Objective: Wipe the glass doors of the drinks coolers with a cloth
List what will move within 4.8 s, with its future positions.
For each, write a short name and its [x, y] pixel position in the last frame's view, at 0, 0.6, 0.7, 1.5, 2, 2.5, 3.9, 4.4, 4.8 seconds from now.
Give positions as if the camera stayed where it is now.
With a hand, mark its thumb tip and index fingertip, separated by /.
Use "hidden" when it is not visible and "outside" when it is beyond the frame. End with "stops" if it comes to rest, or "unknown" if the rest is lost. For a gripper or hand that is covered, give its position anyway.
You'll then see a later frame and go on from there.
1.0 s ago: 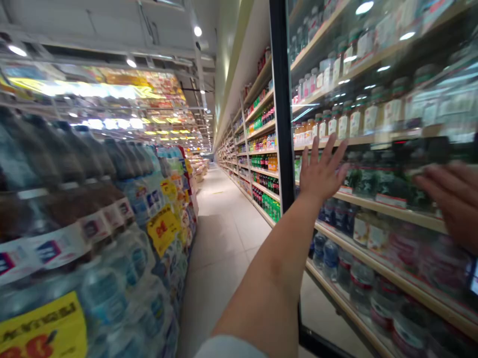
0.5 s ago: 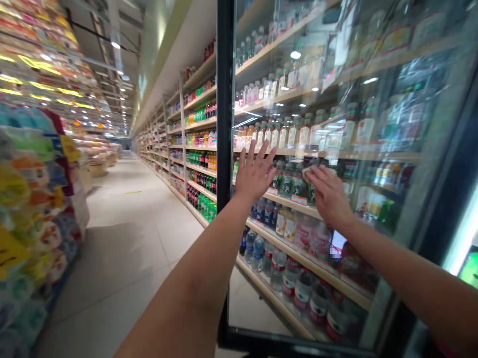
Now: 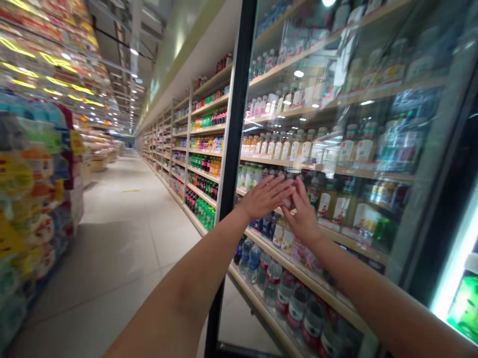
crumpled white patterned cloth: [290, 194] [294, 217] [295, 203] [300, 199] [296, 199] [290, 206] [307, 223] [309, 213] [325, 208]
left hand: [281, 203]/[293, 191] [288, 223]/[300, 213] [292, 214]/[303, 203] [295, 213]/[308, 202] [295, 219]/[306, 207] [290, 220]/[300, 209] [302, 228]/[316, 223] [303, 220]/[317, 215] [319, 215]/[330, 209]
right hand: [284, 207]/[290, 184] [329, 205]/[337, 186] [330, 206]/[338, 186] [332, 208]/[341, 188] [334, 208]/[341, 189] [336, 208]/[341, 189] stops

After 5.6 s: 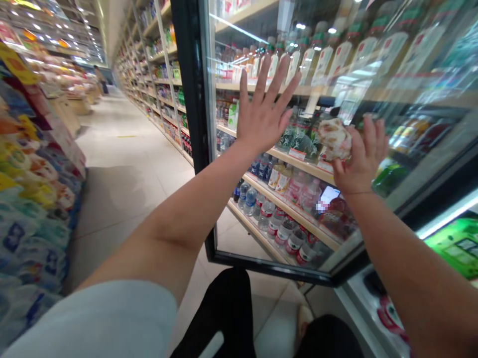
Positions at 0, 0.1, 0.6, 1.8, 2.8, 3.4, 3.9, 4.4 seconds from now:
crumpled white patterned cloth: [334, 140] [334, 140] [313, 133] hidden [337, 100] [359, 66] [387, 69] [388, 86]
left hand: [287, 111]/[307, 72] [288, 112]/[306, 74] [289, 121]/[299, 76] [290, 113]/[301, 75] [290, 126]/[301, 75] [292, 137]/[299, 76] [291, 140]/[297, 77] [290, 129]/[298, 75]
right hand: [334, 159]/[345, 130] [336, 160]/[348, 125] [313, 153]/[306, 134] unknown

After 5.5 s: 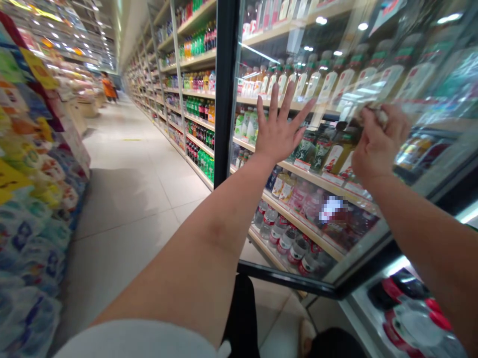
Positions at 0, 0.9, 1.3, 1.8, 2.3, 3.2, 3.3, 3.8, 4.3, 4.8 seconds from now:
crumpled white patterned cloth: [375, 116] [379, 84] [377, 83] [390, 91] [368, 110] [366, 123] [368, 118] [389, 102] [400, 106] [376, 128]
left hand: [304, 139]/[314, 99] [305, 154]/[316, 100] [309, 142]/[316, 99] [309, 142]/[317, 98] [309, 144]/[317, 98] [305, 146]/[317, 98] [303, 147]/[317, 98] [306, 137]/[317, 98] [303, 129]/[318, 99] [306, 135]/[320, 98]
right hand: [362, 133]/[357, 114] [362, 107]/[354, 90] [362, 109]/[354, 90] [373, 112]/[370, 86] [361, 122]/[355, 102] [359, 137]/[355, 115] [357, 140]/[352, 119] [368, 132]/[368, 104] [380, 131]/[384, 101] [368, 139]/[370, 115]

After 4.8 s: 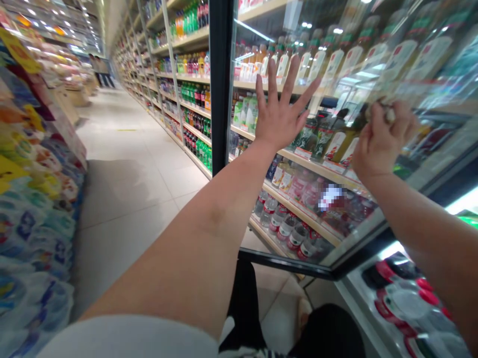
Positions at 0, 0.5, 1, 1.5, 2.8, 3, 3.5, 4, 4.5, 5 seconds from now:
crumpled white patterned cloth: [382, 111] [369, 112] [361, 115] [381, 115] [390, 101] [347, 133] [332, 101] [308, 89] [308, 104] [326, 80]
left hand: [307, 120]/[324, 77] [307, 123]/[322, 78] [308, 122]/[322, 77] [308, 125]/[322, 76] [304, 113]/[322, 78] [305, 113]/[322, 79] [306, 112]/[322, 78] [302, 112]/[317, 83] [305, 136]/[318, 119] [331, 92]/[340, 67]
right hand: [372, 123]/[376, 97] [366, 125]/[364, 102] [356, 132]/[349, 115] [367, 134]/[361, 116] [371, 123]/[370, 101] [347, 139]/[341, 122] [329, 119]/[330, 87] [310, 111]/[350, 55] [342, 115]/[368, 71] [379, 115]/[416, 81]

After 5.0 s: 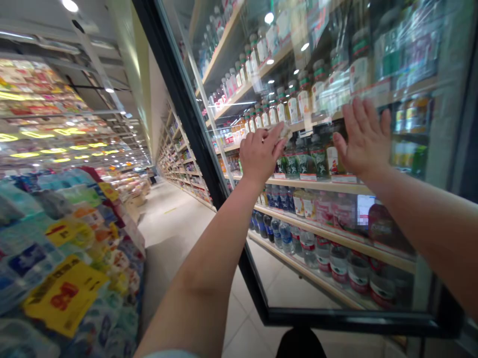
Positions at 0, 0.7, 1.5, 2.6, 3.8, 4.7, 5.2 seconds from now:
crumpled white patterned cloth: [276, 136] [291, 153] [291, 163] [270, 147] [283, 153] [327, 164] [316, 154]
left hand: [284, 142]/[282, 124] [281, 163]/[304, 150] [280, 173]/[302, 160] [270, 163]/[281, 144] [283, 171]/[299, 153] [314, 172]/[339, 160] [315, 173]/[331, 155]
right hand: [335, 135]/[345, 104] [339, 136]/[345, 106] [340, 136]/[344, 107] [340, 136]/[346, 106] [344, 133]/[345, 104] stops

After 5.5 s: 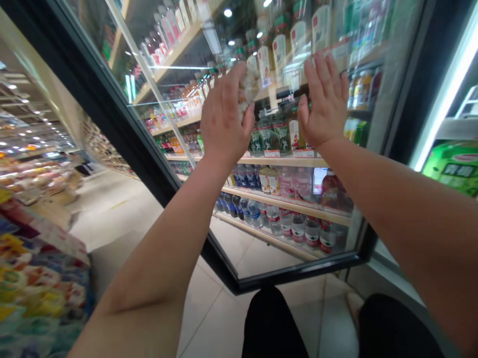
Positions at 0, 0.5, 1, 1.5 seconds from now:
crumpled white patterned cloth: [246, 87] [257, 112] [247, 120] [256, 104]
left hand: [251, 108]/[246, 67] [248, 124]/[257, 115] [250, 135]/[273, 112] [253, 126]/[269, 107]

